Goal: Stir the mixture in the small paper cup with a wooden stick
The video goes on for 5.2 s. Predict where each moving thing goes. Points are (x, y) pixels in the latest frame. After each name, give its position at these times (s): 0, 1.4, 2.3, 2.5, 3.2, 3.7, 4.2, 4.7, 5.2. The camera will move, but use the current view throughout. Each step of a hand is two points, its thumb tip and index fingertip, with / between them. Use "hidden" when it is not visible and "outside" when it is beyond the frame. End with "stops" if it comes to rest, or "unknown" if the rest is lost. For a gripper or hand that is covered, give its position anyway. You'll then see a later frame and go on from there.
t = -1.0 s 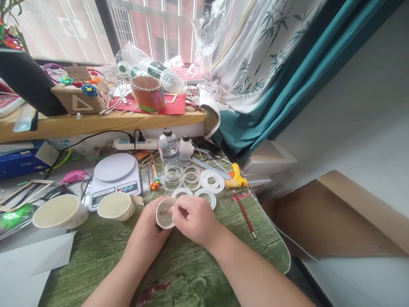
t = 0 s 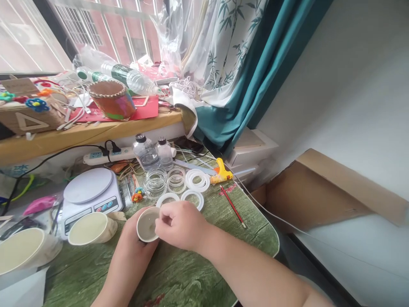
small paper cup: (149, 225) (153, 228) (157, 229) (157, 230) (157, 230) stops
left hand: (161, 227)/(162, 214) (158, 232)/(157, 213) (160, 235)/(158, 216) (160, 236)/(158, 216) (157, 238)/(157, 215) (158, 236)/(157, 215) stops

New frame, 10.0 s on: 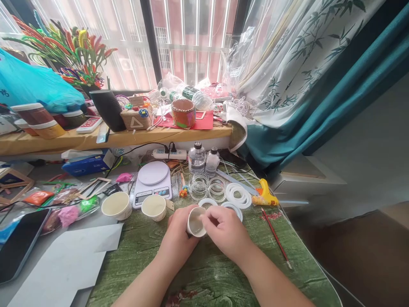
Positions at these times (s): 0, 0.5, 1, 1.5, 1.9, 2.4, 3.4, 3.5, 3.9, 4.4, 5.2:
left hand: (200, 228)/(202, 212) (200, 229)/(202, 212) (199, 229)/(202, 211) (199, 229)/(202, 211) (198, 229)/(202, 211) (197, 228)/(191, 207) (198, 228)/(197, 210) (198, 228)/(194, 206) (199, 230)/(196, 209) stops

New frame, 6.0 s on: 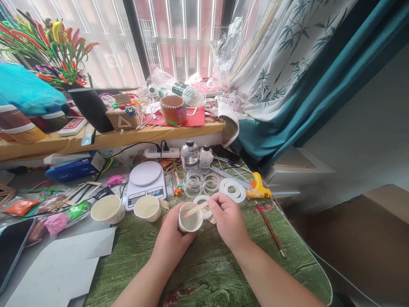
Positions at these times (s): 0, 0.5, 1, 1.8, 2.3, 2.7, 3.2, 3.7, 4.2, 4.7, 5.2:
right hand: (207, 198)/(208, 209) (215, 199)/(213, 207) (200, 213)/(203, 224) (217, 195)/(218, 207) (212, 203)/(212, 213) (202, 205)/(205, 214) (216, 209)/(214, 217) (198, 212)/(198, 222) (203, 204)/(205, 214) (215, 195)/(216, 204) (204, 208)/(206, 219)

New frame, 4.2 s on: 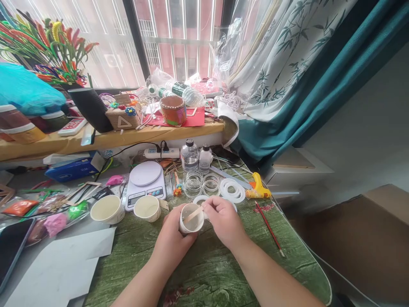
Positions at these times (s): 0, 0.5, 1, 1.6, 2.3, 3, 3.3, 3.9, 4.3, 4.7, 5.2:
wooden stir stick: (194, 215) (201, 205) (196, 209) (204, 201) (196, 209) (198, 211) (197, 208) (194, 221) (195, 219) (196, 220) (197, 212)
right hand: (203, 204)/(205, 214) (215, 195)/(215, 205) (204, 208)/(205, 219) (217, 194)/(217, 204) (205, 208)/(206, 219) (211, 199)/(211, 208) (206, 204)/(207, 214) (201, 214)/(207, 225) stops

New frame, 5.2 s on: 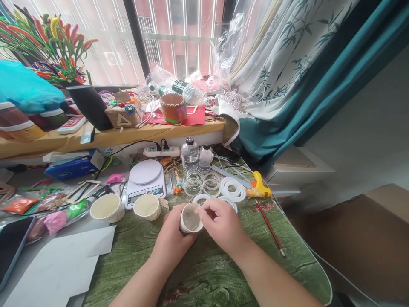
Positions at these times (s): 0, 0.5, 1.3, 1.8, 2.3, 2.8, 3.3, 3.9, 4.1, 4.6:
wooden stir stick: (197, 211) (195, 222) (195, 219) (196, 213) (194, 218) (196, 212) (193, 224) stops

